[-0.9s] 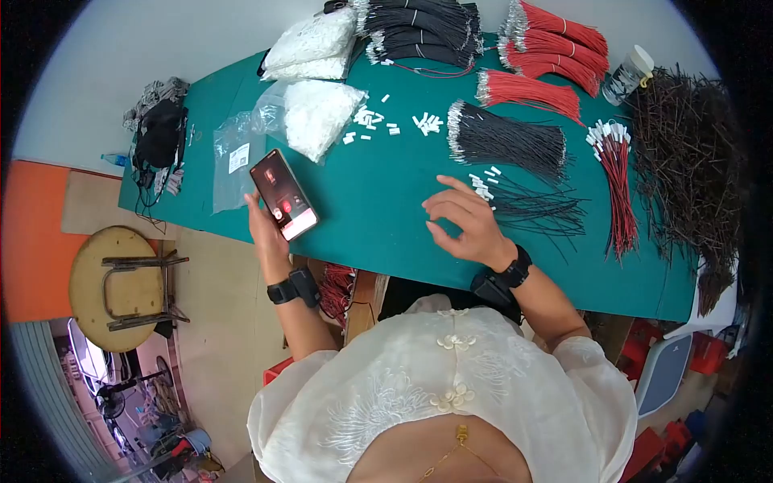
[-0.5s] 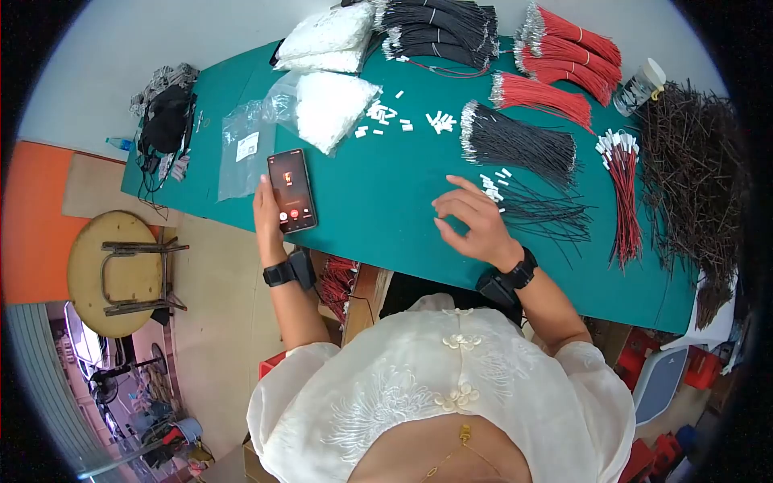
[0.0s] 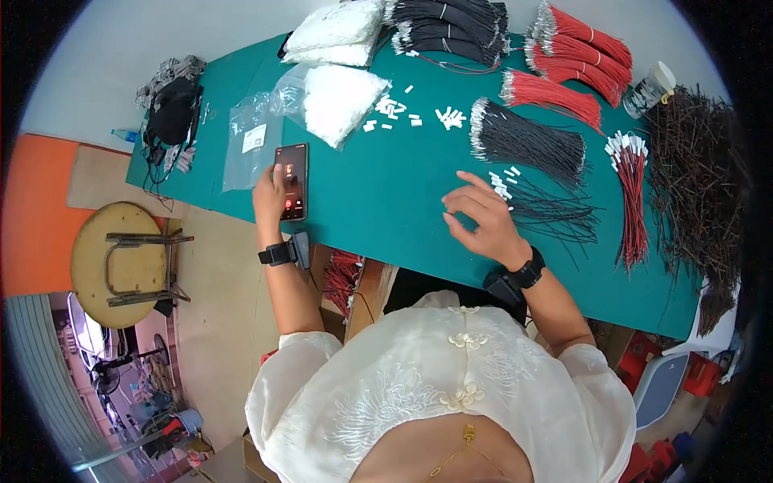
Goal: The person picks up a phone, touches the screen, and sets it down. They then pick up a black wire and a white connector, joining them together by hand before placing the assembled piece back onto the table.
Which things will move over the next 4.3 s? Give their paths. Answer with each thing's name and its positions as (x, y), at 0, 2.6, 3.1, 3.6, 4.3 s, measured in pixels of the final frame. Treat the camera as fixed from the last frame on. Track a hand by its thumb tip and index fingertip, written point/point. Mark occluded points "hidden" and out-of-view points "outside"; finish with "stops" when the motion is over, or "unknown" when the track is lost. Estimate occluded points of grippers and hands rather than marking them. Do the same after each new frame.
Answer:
left hand: (279, 164)/(274, 166) (302, 172)/(264, 166) (295, 165)/(264, 161) (296, 166)/(266, 162) (454, 135)/(452, 125)

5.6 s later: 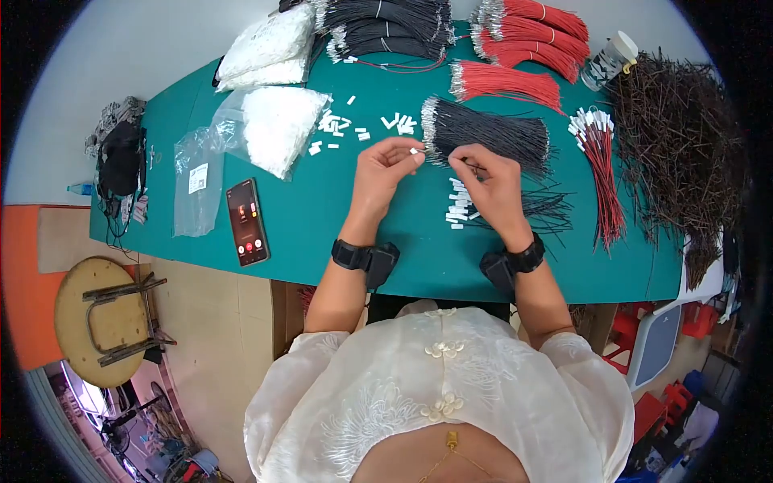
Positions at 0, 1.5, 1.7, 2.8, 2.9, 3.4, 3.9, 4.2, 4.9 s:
small white connector: (414, 151) (426, 163) (427, 164) (432, 167) (432, 168) (436, 169) stops
thin black wire: (486, 173) (482, 177) (482, 177) (485, 181) (485, 181) (485, 181) (483, 185) stops
left hand: (421, 154)/(420, 143) (421, 154)/(424, 158) (422, 155)/(424, 160) (425, 158)/(428, 160) (426, 160)/(429, 162) (432, 162)/(433, 163) (431, 161)/(432, 164) (432, 161)/(434, 164) (437, 162)/(440, 166)

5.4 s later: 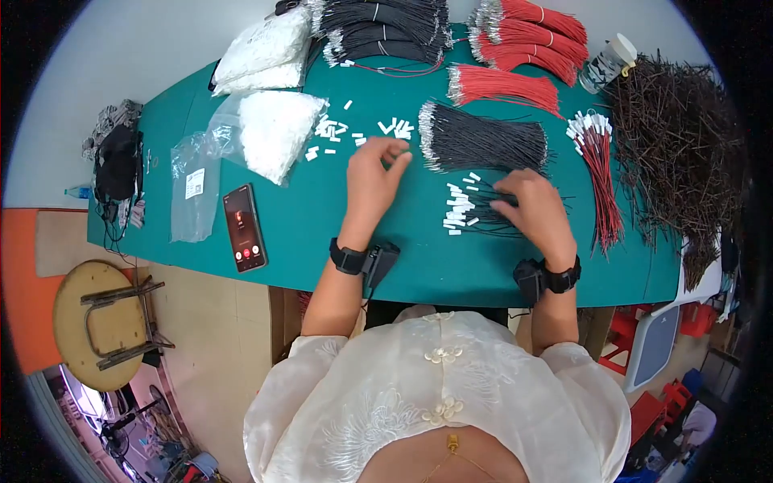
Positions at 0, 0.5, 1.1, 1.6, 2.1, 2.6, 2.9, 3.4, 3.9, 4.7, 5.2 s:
small white connector: hidden hidden (412, 157) (401, 171) (417, 173) (416, 176) (422, 181) (422, 188) (417, 178) (419, 179) (425, 180)
left hand: (414, 160)/(411, 153) (399, 140)/(397, 131) (407, 158)/(408, 151) (395, 168)/(396, 161) (408, 167)/(413, 165) (407, 171)/(412, 171) (415, 175)/(418, 174) (418, 182)/(420, 180) (410, 172)/(415, 171) (411, 175)/(415, 171) (418, 179)/(422, 173)
right hand: (496, 197)/(501, 188) (455, 147)/(458, 140) (452, 172)/(454, 166) (450, 179)/(449, 172) (447, 180)/(447, 173) (443, 183)/(444, 178) stops

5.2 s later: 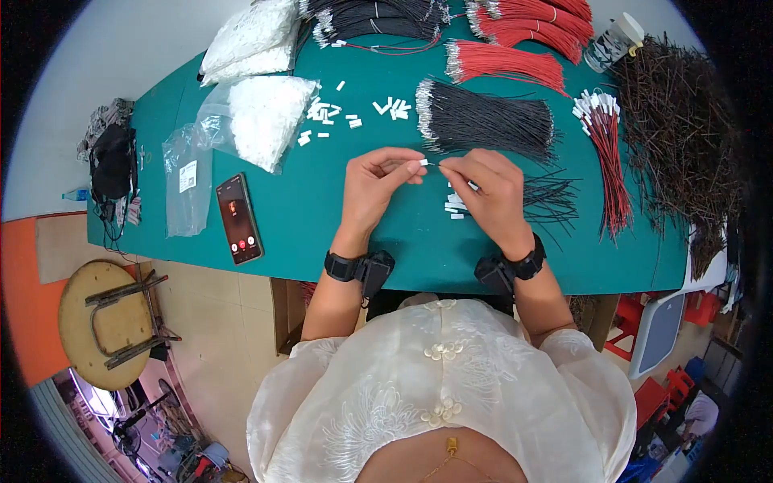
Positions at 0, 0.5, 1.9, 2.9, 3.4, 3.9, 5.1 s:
small white connector: (424, 162) (427, 167) hidden (468, 174) hidden hidden hidden
thin black wire: (478, 180) (479, 184) (479, 189) (517, 193) hidden hidden hidden
right hand: (447, 170)/(447, 163) (446, 172)/(447, 166) (444, 175)/(446, 170) (477, 183)/(479, 176) (473, 124)/(476, 115) (469, 118)/(473, 112) (454, 162)/(454, 155)

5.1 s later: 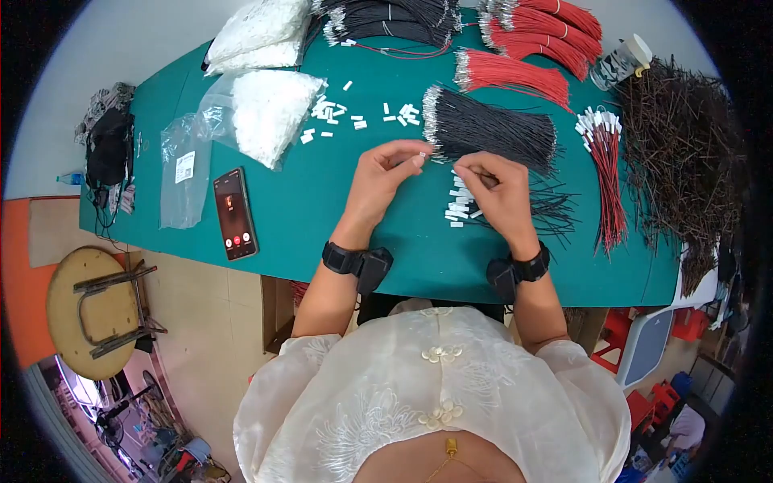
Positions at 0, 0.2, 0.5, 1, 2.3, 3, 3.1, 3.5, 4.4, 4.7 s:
thin black wire: (489, 180) (485, 180) (487, 181) (486, 182) (488, 185) (488, 187) (488, 188) (670, 282) (486, 180) (484, 182)
left hand: (420, 157)/(426, 146) (423, 159)/(426, 150) (422, 161)/(423, 155) (421, 161)/(422, 153) (423, 164)/(423, 155) (426, 167)/(427, 156) (428, 167)/(429, 156) (414, 154)/(418, 153) (416, 155)/(420, 161) (419, 159)/(424, 162)
right hand: (459, 170)/(460, 164) (455, 176)/(456, 170) (455, 174)/(457, 167) (455, 174)/(457, 167) (460, 172)/(463, 164) (461, 172)/(463, 166) (460, 172)/(462, 166) (675, 326)/(672, 327) (456, 168)/(458, 163) (455, 170)/(457, 164)

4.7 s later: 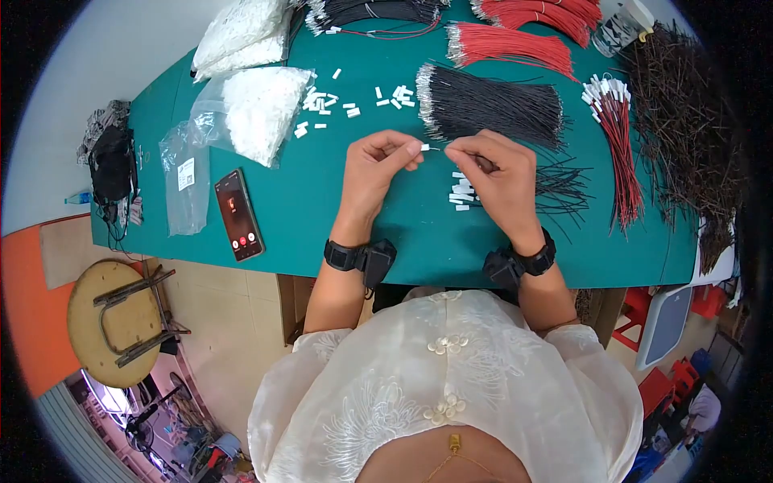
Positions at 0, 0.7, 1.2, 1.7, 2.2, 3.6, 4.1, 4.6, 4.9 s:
small white connector: (424, 147) (433, 152) (437, 151) (481, 195) hidden hidden hidden hidden hidden
thin black wire: (484, 163) (488, 168) (485, 171) (531, 194) hidden hidden hidden hidden hidden
left hand: (414, 143)/(419, 146) (426, 152)/(427, 150) (430, 147)/(432, 147) (423, 145)/(419, 135) (402, 94)/(401, 85) (410, 139)/(415, 123) (411, 140)/(413, 129) stops
right hand: (452, 152)/(454, 146) (452, 156)/(454, 150) (450, 154)/(453, 148) (502, 180)/(502, 170) (477, 95)/(478, 83) (449, 144)/(450, 138) stops

